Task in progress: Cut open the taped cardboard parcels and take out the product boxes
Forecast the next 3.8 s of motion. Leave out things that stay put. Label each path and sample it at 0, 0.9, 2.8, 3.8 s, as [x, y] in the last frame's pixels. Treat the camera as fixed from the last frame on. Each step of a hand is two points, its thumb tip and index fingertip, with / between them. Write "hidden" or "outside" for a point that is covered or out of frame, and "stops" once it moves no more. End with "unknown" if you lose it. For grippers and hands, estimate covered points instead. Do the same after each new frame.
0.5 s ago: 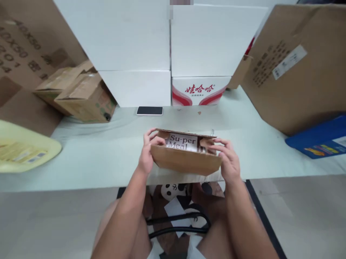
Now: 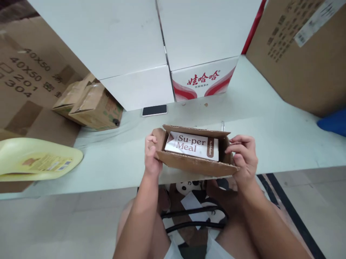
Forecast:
small brown cardboard parcel: [195, 153] [194, 155] [114, 130] [114, 130]
white Su-per Meal product box: [191, 146] [182, 144] [187, 159] [148, 80]
left hand: [155, 144]/[155, 144] [156, 145]/[150, 155] [170, 154]/[177, 161] [109, 119]/[100, 80]
right hand: [236, 152]/[222, 154] [193, 145]/[189, 147] [197, 161]/[195, 145] unknown

